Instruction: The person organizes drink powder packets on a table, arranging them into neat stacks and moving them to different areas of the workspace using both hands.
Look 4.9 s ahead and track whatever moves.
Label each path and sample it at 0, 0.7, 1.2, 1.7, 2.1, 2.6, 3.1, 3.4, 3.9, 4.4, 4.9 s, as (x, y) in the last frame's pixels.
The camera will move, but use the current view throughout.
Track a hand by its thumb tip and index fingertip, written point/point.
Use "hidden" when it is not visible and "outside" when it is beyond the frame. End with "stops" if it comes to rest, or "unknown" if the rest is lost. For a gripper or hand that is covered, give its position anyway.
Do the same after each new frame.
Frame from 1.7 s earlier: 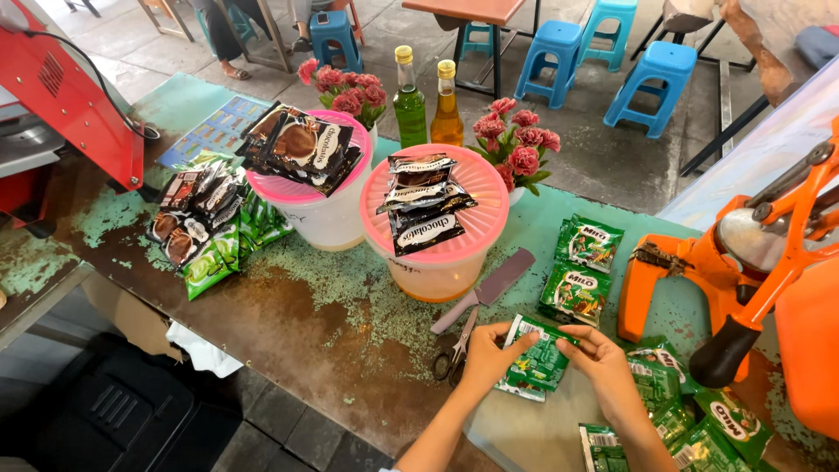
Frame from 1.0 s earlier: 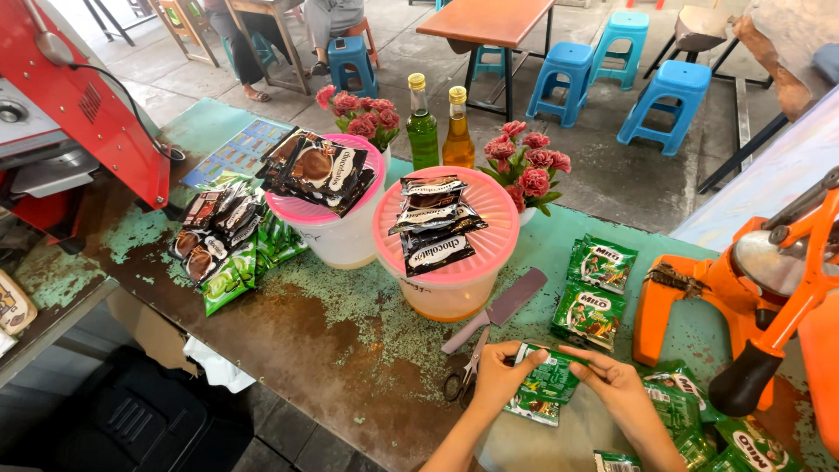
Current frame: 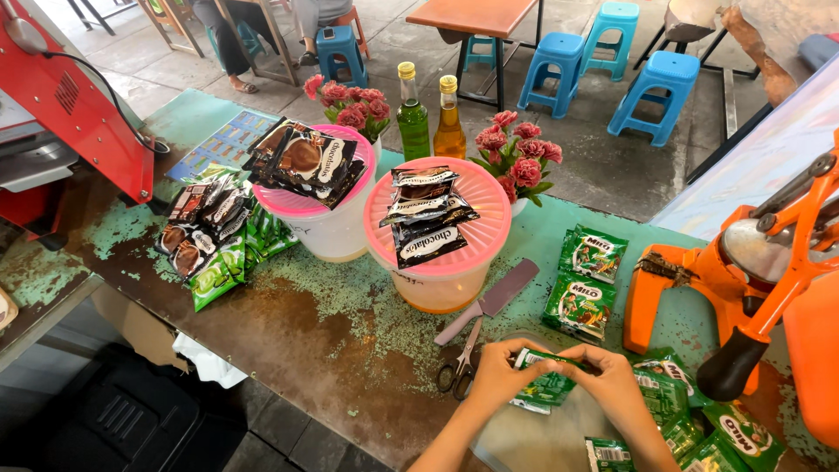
green Milo packet: (547, 376) (542, 367) (542, 341) (565, 345) (557, 361) (551, 358) stops
green Milo packet: (661, 397) (661, 397) (661, 397) (661, 397) (661, 397) (661, 397) (661, 397) (661, 397) (663, 407) (640, 394) (582, 344)
left hand: (551, 363)/(546, 357) (546, 358)/(542, 351) (485, 314)/(506, 316) (523, 331)/(525, 327) (518, 333)/(508, 315) (516, 342)/(509, 329) (507, 337)/(501, 322) (517, 348)/(514, 328) (558, 379)/(550, 345) (558, 373)/(552, 340) (551, 348)/(554, 333)
right hand: (558, 368)/(557, 362) (566, 363)/(567, 359) (558, 362)/(559, 351) (552, 338)/(548, 326) (552, 354)/(558, 362) (520, 367)/(524, 339) (516, 369)/(517, 335) (531, 369)/(541, 333) (603, 397)/(613, 363) (615, 399)/(621, 356) (598, 344)/(592, 317)

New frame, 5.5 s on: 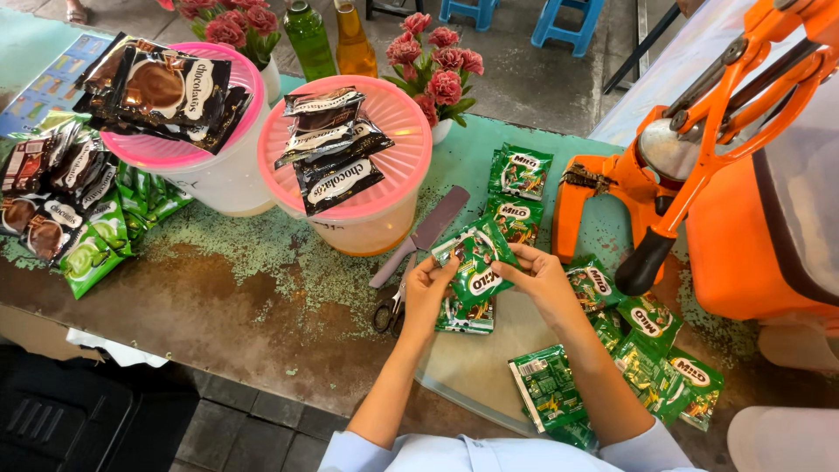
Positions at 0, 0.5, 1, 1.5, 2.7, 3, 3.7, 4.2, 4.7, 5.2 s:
green Milo packet: (475, 262) (479, 285) (472, 283) (465, 302) stops
left hand: (455, 261)/(460, 259) (467, 277)/(469, 277) (447, 278)/(447, 271) (445, 296)/(438, 297) (444, 292)/(435, 290) (447, 290)/(433, 291) (444, 294)/(431, 282) (482, 297)/(468, 264) (495, 302)/(484, 270) (491, 306)/(481, 274)
right hand: (496, 266)/(492, 251) (502, 264)/(501, 260) (488, 272)/(493, 258) (468, 280)/(465, 264) (453, 304)/(450, 271) (463, 313)/(488, 273) (462, 318)/(486, 275) (528, 368)/(516, 336) (521, 345)/(523, 336) (527, 346)/(523, 329)

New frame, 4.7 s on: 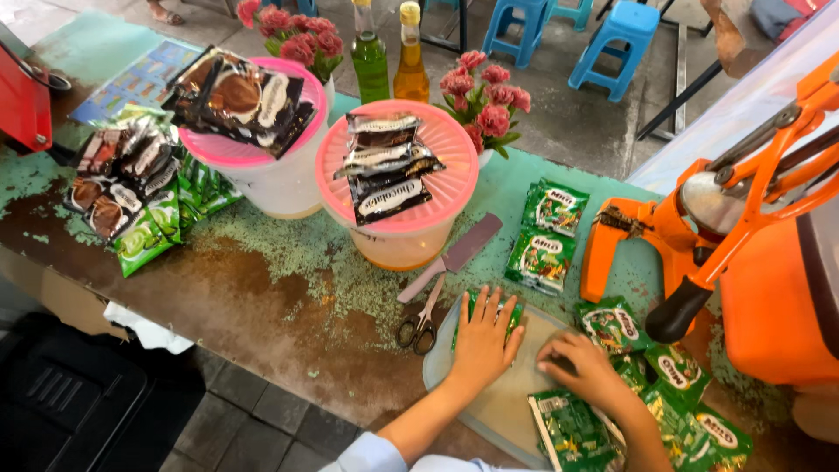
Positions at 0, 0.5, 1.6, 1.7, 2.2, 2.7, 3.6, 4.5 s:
green Milo packet: (670, 425) (670, 425) (670, 425) (604, 408) (592, 414) (484, 330) (481, 334) (477, 326)
left hand: (520, 327)/(512, 295) (516, 331)/(508, 298) (508, 332)/(506, 305) (508, 332)/(506, 306) (501, 346)/(514, 323) (488, 330)/(489, 317) (476, 316)/(465, 298) (477, 319)/(459, 310)
right hand: (541, 374)/(543, 366) (547, 376)/(544, 358) (578, 381)/(629, 369) (588, 382)/(628, 366) (607, 398)/(631, 373) (536, 323)/(529, 318) (510, 339)/(517, 337) (499, 319)/(531, 300)

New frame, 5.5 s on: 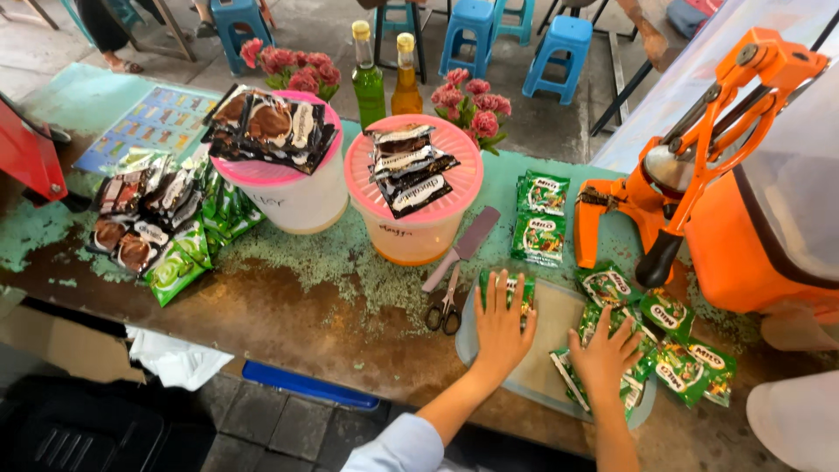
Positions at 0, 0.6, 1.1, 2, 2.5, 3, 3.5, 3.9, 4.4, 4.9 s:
stack of green Milo packets: (507, 296) (507, 296) (507, 296) (507, 296) (507, 296) (512, 296) (532, 291) (540, 287) (511, 267) (487, 256)
green Milo packet: (611, 334) (617, 307) (519, 279) (509, 341) (514, 297) (509, 291) hidden hidden hidden hidden
left hand: (531, 311)/(515, 272) (531, 310)/(517, 278) (492, 271)/(498, 267) (493, 286)/(491, 305) (495, 285)/(483, 280) (501, 290)/(477, 291) (514, 308)/(499, 270) (520, 307)/(505, 273) (497, 273)/(469, 254) (483, 260)/(458, 245)
right hand: (568, 334)/(607, 307) (623, 316)/(629, 295) (548, 273)/(537, 262) (524, 307)/(517, 314) (537, 274)/(537, 281) (513, 283)/(536, 294) (525, 305)/(539, 274) (531, 300)/(541, 279) (508, 267)/(520, 268) (491, 267)/(511, 256)

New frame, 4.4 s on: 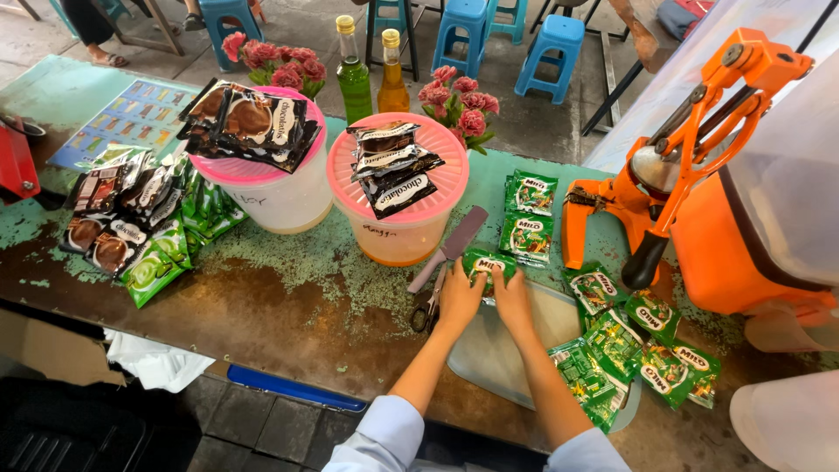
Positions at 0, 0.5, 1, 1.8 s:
stack of green Milo packets: (489, 274) (469, 261) (464, 266) (467, 271)
left hand: (484, 275)/(457, 255) (470, 262)/(446, 246) stops
right hand: (496, 268)/(509, 270) (479, 268)/(499, 258) (476, 289)/(502, 265) (496, 302)/(510, 275)

